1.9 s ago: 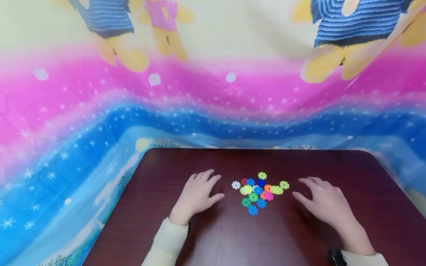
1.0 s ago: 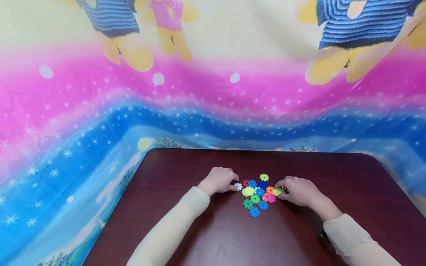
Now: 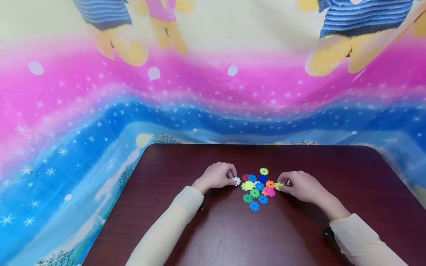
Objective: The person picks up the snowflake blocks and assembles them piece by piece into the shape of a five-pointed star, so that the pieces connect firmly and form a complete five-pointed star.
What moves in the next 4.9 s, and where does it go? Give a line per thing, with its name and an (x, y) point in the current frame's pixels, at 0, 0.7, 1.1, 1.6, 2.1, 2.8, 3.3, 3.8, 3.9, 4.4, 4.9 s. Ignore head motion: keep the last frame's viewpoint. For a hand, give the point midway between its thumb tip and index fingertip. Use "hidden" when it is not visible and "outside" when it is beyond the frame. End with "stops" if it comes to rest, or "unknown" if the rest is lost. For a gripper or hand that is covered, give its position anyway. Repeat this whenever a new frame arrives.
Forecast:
white snowflake block: (237, 181) (249, 180) (254, 183) (255, 182) (255, 182) (251, 177) stops
yellow-green snowflake block: (279, 185) (271, 182) (264, 183) (262, 183) (261, 182) (257, 177) (257, 177) stops
yellow-green snowflake block: (277, 186) (277, 186) (277, 186) (277, 186) (277, 186) (277, 186) (280, 184) (280, 181) (279, 179) (269, 181) (261, 182)
left hand: (239, 181) (251, 183) (255, 186) (256, 187) (257, 187) (252, 180) stops
right hand: (281, 188) (274, 186) (267, 188) (266, 188) (264, 187) (283, 183) (283, 187) (284, 183) (283, 182) (274, 186) (265, 187)

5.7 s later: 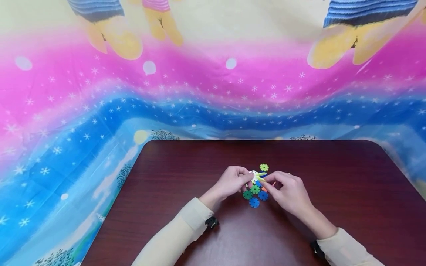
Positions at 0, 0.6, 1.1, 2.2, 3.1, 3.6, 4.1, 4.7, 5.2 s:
white snowflake block: (254, 176) (252, 175) (247, 179) (217, 180) stops
yellow-green snowflake block: (262, 174) (260, 172) (254, 178) (223, 180) hidden hidden hidden hidden hidden
yellow-green snowflake block: (261, 180) (260, 178) (253, 183) (222, 185) hidden hidden hidden hidden hidden
yellow-green snowflake block: (289, 177) (289, 177) (289, 177) (288, 176) (285, 175) (284, 173) (280, 174) (276, 176) (271, 176)
left hand: (256, 178) (254, 177) (247, 183) (217, 183) (236, 177) (250, 183) (251, 182) (250, 176) (256, 180)
right hand: (265, 184) (264, 183) (278, 173) (291, 178) (287, 176) (287, 174) (283, 176) (278, 179) (273, 179)

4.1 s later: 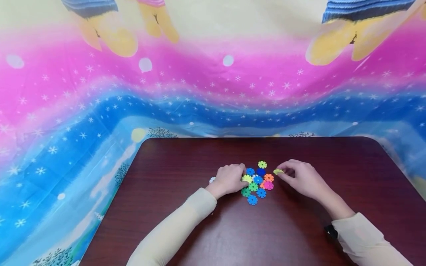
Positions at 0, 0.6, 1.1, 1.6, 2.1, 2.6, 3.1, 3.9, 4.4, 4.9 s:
yellow-green snowflake block: (278, 172) (274, 174) (269, 174) (263, 176) (261, 178) (259, 175) (253, 170) (254, 170) (256, 171) (259, 171)
pink snowflake block: (269, 185) (269, 185) (269, 185) (269, 185) (269, 185) (268, 185) (267, 184) (266, 184) (261, 178) (259, 176)
right hand: (281, 174) (276, 177) (271, 177) (266, 180) (263, 182) (262, 178) (270, 184) (272, 186) (267, 183) (265, 181)

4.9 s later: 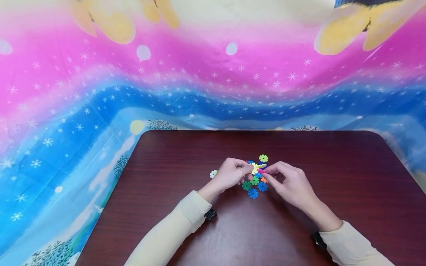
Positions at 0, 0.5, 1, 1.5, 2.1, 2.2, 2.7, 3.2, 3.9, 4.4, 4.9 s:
yellow-green snowflake block: (262, 166) (261, 168) (244, 166) (225, 178) (219, 184) (219, 184) (216, 182) hidden hidden hidden hidden
yellow-green snowflake block: (254, 168) (254, 170) (237, 167) (219, 178) (213, 183) (212, 183) (209, 182) stops
pink snowflake block: (262, 171) (260, 172) (243, 171) (223, 184) (217, 190) (216, 190) (214, 187) hidden hidden hidden hidden
green snowflake block: (246, 185) (246, 185) (246, 185) (246, 185) (246, 185) (246, 185) (246, 185) (246, 185) (247, 184) (252, 178) (256, 174)
left hand: (256, 171) (256, 173) (238, 170) (218, 183) (211, 185) (209, 184) (216, 172) (242, 183) (249, 187) (252, 178) (257, 173)
right hand: (267, 177) (264, 177) (277, 166) (274, 172) (274, 173) (274, 173) (274, 172) (275, 170) (276, 171) (275, 171) (272, 176)

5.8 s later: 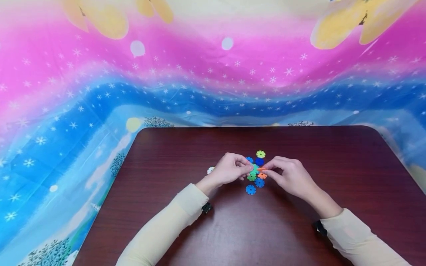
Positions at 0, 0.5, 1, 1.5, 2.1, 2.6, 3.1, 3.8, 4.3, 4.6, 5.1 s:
orange snowflake block: (262, 169) (260, 169) (253, 164) (252, 163) (253, 162) (256, 161) (258, 161) (254, 161) (228, 174) (217, 185) (212, 190)
green snowflake block: (254, 169) (254, 170) (246, 166) (244, 165) (247, 166) (250, 166) (252, 166) (247, 165) (221, 175) (209, 183) (206, 187)
orange snowflake block: (262, 175) (262, 175) (262, 175) (263, 174) (266, 172) (262, 168) (259, 167) (254, 167) (227, 180) (214, 190) (209, 194)
left hand: (256, 169) (255, 169) (248, 164) (246, 163) (248, 165) (252, 164) (253, 166) (248, 165) (223, 176) (211, 184) (207, 188)
right hand: (266, 174) (264, 175) (267, 172) (266, 176) (271, 174) (267, 173) (264, 174) (262, 173) (262, 183) (263, 184) (265, 179)

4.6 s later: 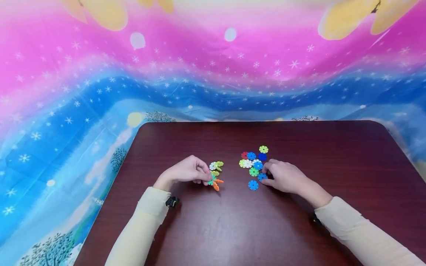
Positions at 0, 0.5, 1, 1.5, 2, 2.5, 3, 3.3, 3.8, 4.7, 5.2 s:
orange snowflake block: (219, 181) (214, 186) (211, 184) (211, 182) (211, 182) (211, 182) (211, 182) hidden hidden hidden hidden
orange snowflake block: (216, 186) (211, 190) (208, 189) (208, 186) (208, 186) (208, 186) (208, 186) hidden hidden hidden hidden
blue snowflake block: (262, 177) (264, 174) (268, 164) (272, 160) (275, 157) (274, 158) (274, 159) (273, 160) (269, 163) (263, 160) (259, 155)
blue snowflake block: (253, 185) (253, 185) (253, 185) (253, 185) (253, 185) (254, 182) (254, 180) (258, 166) (259, 163) (256, 160) (250, 156)
left hand: (213, 180) (209, 184) (207, 180) (228, 172) (256, 186) (256, 185) (258, 181) (260, 166) (261, 161) (257, 159) (251, 154)
right hand: (265, 180) (268, 176) (274, 166) (278, 162) (279, 160) (279, 161) (278, 161) (278, 163) (274, 167) (266, 163) (264, 170)

